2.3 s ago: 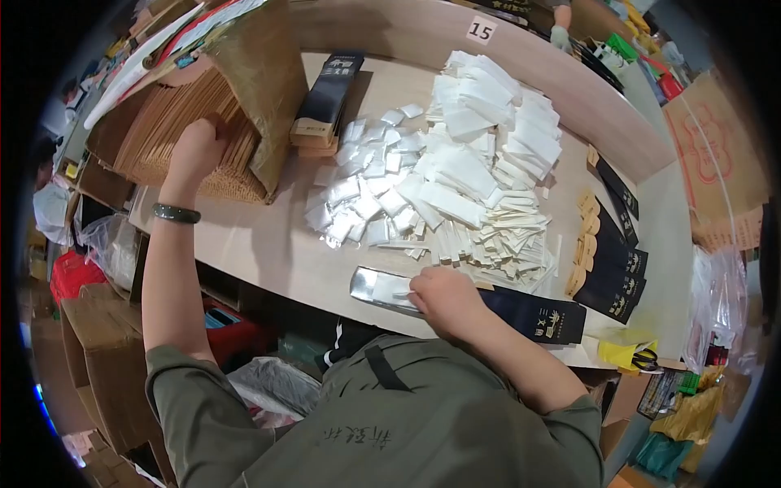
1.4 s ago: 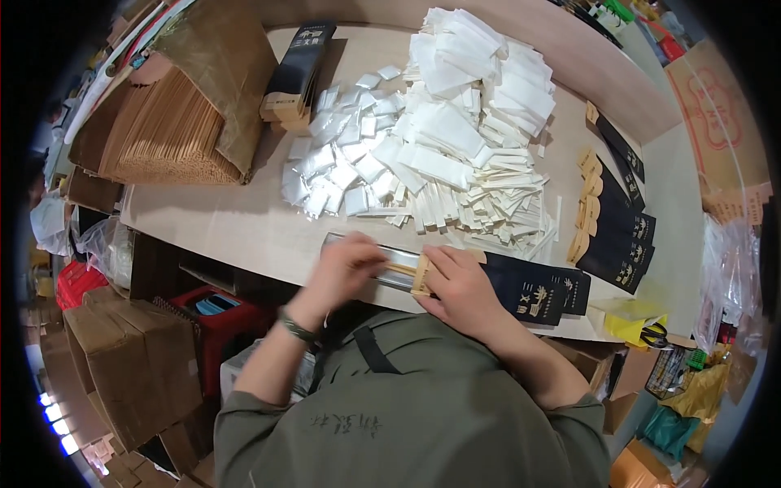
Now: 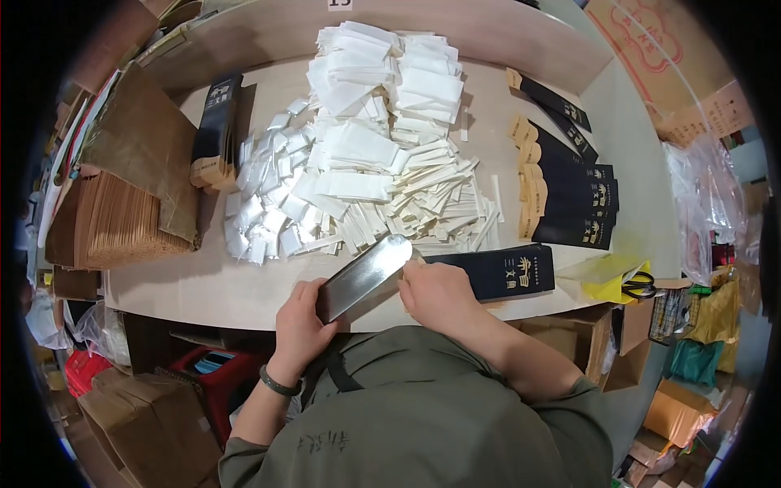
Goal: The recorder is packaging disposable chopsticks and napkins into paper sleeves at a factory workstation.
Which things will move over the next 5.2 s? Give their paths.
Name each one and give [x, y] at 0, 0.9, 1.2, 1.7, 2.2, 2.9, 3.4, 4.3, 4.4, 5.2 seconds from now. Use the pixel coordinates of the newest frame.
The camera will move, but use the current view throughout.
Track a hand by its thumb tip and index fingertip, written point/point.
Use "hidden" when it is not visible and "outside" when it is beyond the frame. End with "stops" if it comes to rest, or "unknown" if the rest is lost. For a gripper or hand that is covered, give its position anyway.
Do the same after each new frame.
shiny metal scoop: [364, 278] [318, 294] stops
black paper sleeve: [486, 274] [442, 286] [442, 286] [442, 286] [442, 286] [458, 282] stops
pair of wooden chopsticks: hidden hidden hidden hidden hidden [334, 280] [365, 248] [277, 224] [263, 249] [310, 308]
white folded napkin: hidden hidden [364, 154] [368, 151] [337, 283] [357, 293] [362, 289] [328, 292] [324, 292] [331, 290]
paper-wrapped toothpick: hidden hidden hidden hidden hidden [338, 335] [343, 357] hidden hidden hidden
left hand: [335, 314]/[323, 280] [267, 254]/[254, 238] [284, 231]/[280, 219] [332, 292]/[321, 274] [138, 212]/[138, 204] [320, 287]/[305, 274] [344, 280]/[327, 271] [260, 286]/[277, 284] [262, 302]/[279, 305] [260, 313]/[255, 318]
right hand: [399, 285]/[415, 286] [478, 219]/[479, 210] [369, 193]/[373, 186] [381, 169]/[385, 170] [344, 286]/[352, 284] [377, 321]/[385, 308] [355, 356]/[353, 351] [352, 309]/[348, 302] [345, 320]/[337, 315] [386, 306]/[390, 285]

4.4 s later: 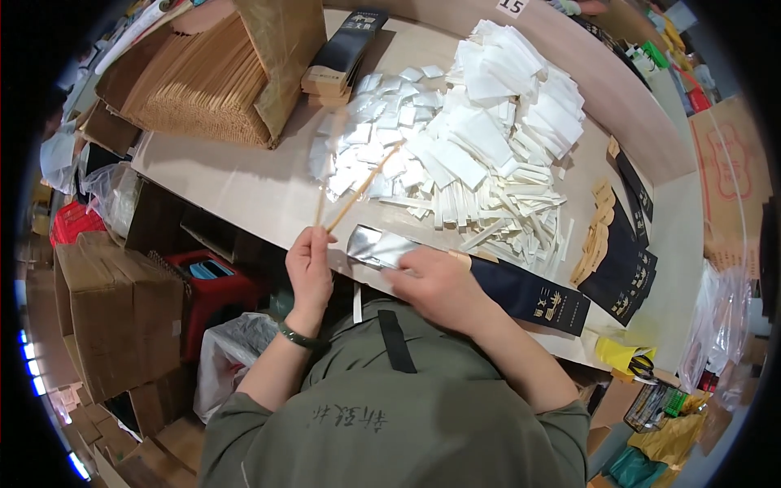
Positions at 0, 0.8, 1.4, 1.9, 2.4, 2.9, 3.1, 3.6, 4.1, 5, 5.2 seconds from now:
shiny metal scoop: [384, 250] [384, 250] [384, 250] [453, 264] [415, 254] [391, 257] stops
black paper sleeve: [519, 292] [520, 293] [514, 299] [525, 296] [616, 281] hidden hidden hidden hidden hidden hidden
black paper sleeve: hidden hidden hidden hidden [545, 292] [517, 289] stops
pair of wooden chopsticks: [345, 181] [361, 259] hidden hidden hidden hidden hidden hidden hidden hidden hidden
white folded napkin: hidden hidden hidden hidden hidden hidden hidden [457, 159] [400, 232] [382, 244] [384, 248]
left hand: [319, 231]/[332, 242] [307, 241]/[298, 244] [433, 287]/[436, 252] [421, 303]/[430, 273] [388, 271]/[391, 237] [349, 198]/[341, 166] [329, 189]/[324, 169] [330, 148]/[336, 139] [314, 148]/[306, 117] [218, 85]/[218, 80] [184, 102]/[185, 100]
right hand: [400, 285]/[395, 276] [443, 288]/[459, 270] [440, 288]/[443, 261] [520, 291]/[532, 267] [463, 272]/[471, 275] [489, 238]/[490, 235] [493, 232]/[498, 229] [463, 182]/[468, 183] [425, 250]/[431, 246] [409, 259]/[413, 255] [410, 265]/[411, 260]

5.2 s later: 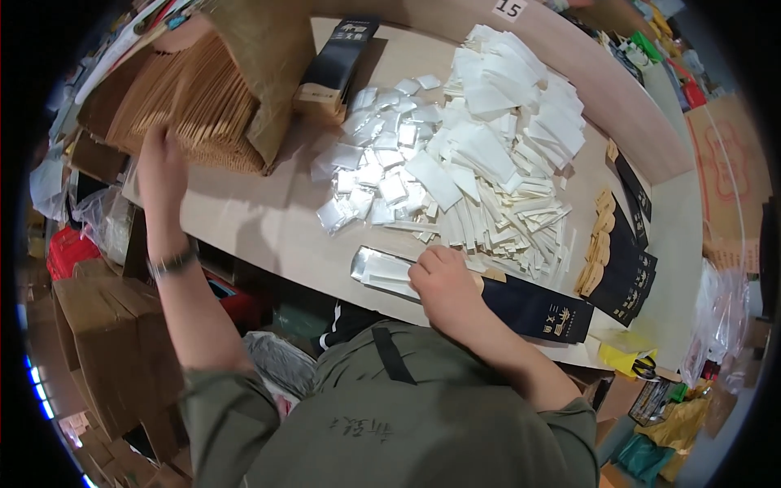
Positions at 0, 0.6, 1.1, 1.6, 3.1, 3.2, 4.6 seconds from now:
shiny metal scoop: [388, 273] [388, 273] [388, 273] [502, 316] [404, 261] stops
black paper sleeve: [527, 307] [530, 310] [547, 304] [550, 308] hidden hidden hidden
black paper sleeve: hidden hidden hidden hidden [489, 302] [489, 302] [520, 308]
pair of wooden chopsticks: [178, 98] [397, 272] hidden hidden hidden hidden hidden
white folded napkin: hidden hidden hidden hidden [426, 170] [425, 172] [401, 259]
left hand: [169, 131]/[171, 127] [342, 261]/[344, 259] [434, 299]/[445, 244] [468, 349]/[480, 322] [372, 245]/[372, 244] [367, 239]/[368, 239] [205, 115]/[208, 103]
right hand: [418, 287]/[419, 283] [442, 316]/[454, 298] [456, 300]/[457, 275] [483, 325]/[483, 295] [432, 195]/[436, 193] [433, 194]/[437, 191] [432, 301]/[445, 282]

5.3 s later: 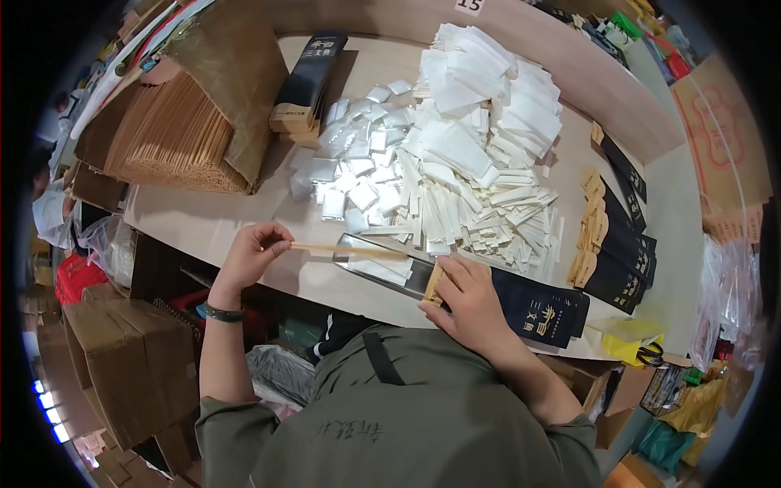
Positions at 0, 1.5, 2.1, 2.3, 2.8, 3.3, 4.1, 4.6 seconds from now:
shiny metal scoop: [386, 266] [386, 266] [386, 266] [386, 266] [386, 266] [463, 270] [437, 291] [413, 293]
black paper sleeve: [510, 305] [507, 301] [520, 309] [510, 306] [507, 309] [519, 299] [615, 281] hidden
black paper sleeve: hidden hidden hidden hidden hidden hidden [530, 299] [514, 306]
pair of wooden chopsticks: [348, 250] [414, 223] [391, 233] [354, 260] hidden hidden hidden hidden
left hand: [290, 246]/[291, 245] [377, 252]/[363, 246] [324, 246]/[325, 249] [308, 248]/[304, 247] [425, 298]/[427, 262] [418, 324]/[419, 294] [402, 319]/[413, 269] [428, 259]/[437, 250]
right hand: [428, 304]/[440, 286] [415, 288]/[412, 281] [456, 290]/[466, 263] [442, 313]/[452, 292] [435, 306]/[437, 277] [516, 308]/[526, 282] [440, 290]/[445, 292] [519, 242]/[526, 244]

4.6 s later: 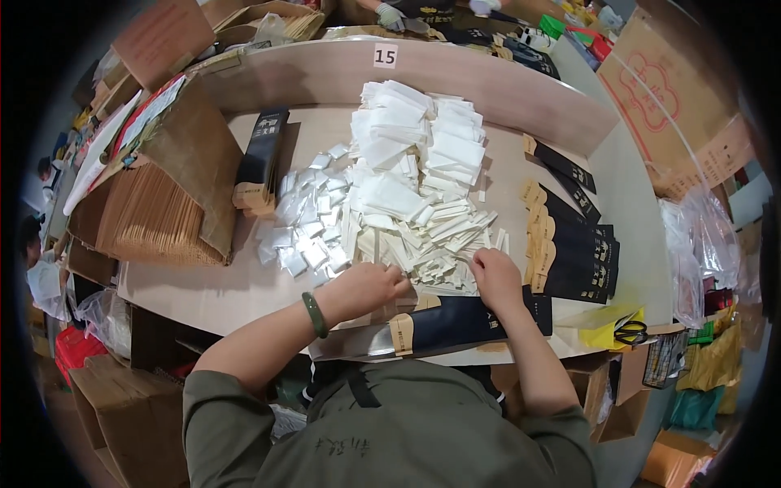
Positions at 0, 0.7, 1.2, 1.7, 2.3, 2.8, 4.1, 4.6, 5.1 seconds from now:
shiny metal scoop: [360, 342] [360, 342] [360, 342] [360, 342] [360, 342] [360, 342] [478, 332] [375, 323] [336, 317]
black paper sleeve: [466, 323] [466, 323] [466, 323] [466, 323] [466, 323] [466, 314] [489, 309] hidden hidden
black paper sleeve: hidden hidden hidden hidden hidden hidden hidden [485, 311] [440, 325]
white folded napkin: hidden [429, 224] [436, 230] [399, 301] [357, 320] [362, 324] hidden hidden hidden
left hand: [386, 299]/[392, 290] [348, 335]/[342, 313] [305, 271]/[302, 254] [356, 318]/[352, 305] [172, 212]/[173, 207] [261, 322]/[263, 321] [418, 372]/[431, 335] [348, 358]/[346, 320] [331, 266]/[326, 247]
right hand: [469, 266]/[477, 266] [441, 240]/[441, 241] [444, 255]/[446, 251] [419, 307]/[423, 305] [369, 331]/[369, 322] [407, 352]/[413, 334] [441, 340]/[441, 317] [422, 318]/[431, 320] [395, 259]/[389, 252]

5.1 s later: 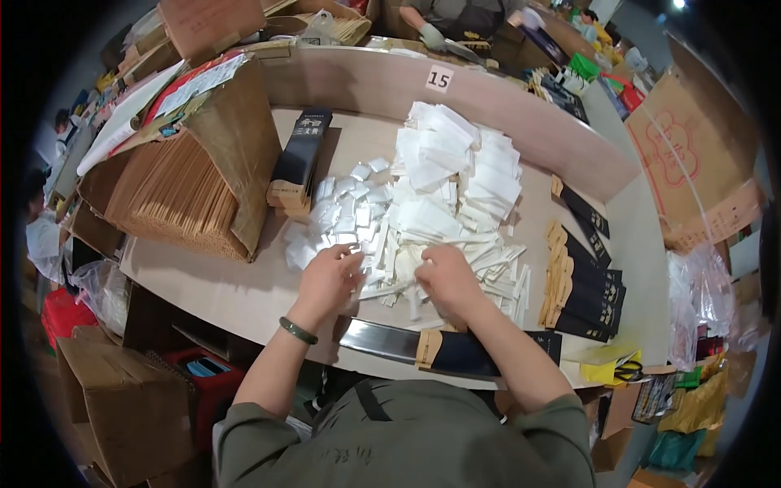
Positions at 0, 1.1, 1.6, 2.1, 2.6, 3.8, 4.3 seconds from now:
shiny metal scoop: [381, 340] [381, 340] [381, 340] [381, 340] [414, 315] [372, 350] [372, 350]
black paper sleeve: [473, 354] [473, 354] [480, 349] [477, 352] [565, 313] [589, 321] hidden
pair of wooden chopsticks: hidden hidden [309, 313] [386, 325] hidden hidden hidden
white folded napkin: hidden [365, 337] [375, 337] [384, 330] hidden hidden hidden
left hand: [359, 279]/[357, 259] [209, 197]/[206, 189] [262, 319]/[265, 320] [377, 334]/[375, 320] [369, 340]/[361, 320] [360, 297]/[343, 274] [345, 286]/[329, 281]
right hand: [425, 281]/[420, 273] [383, 346]/[390, 340] [425, 367]/[434, 350] [416, 365]/[424, 343] [496, 312]/[504, 314] [376, 249]/[379, 248] [440, 232]/[441, 232]

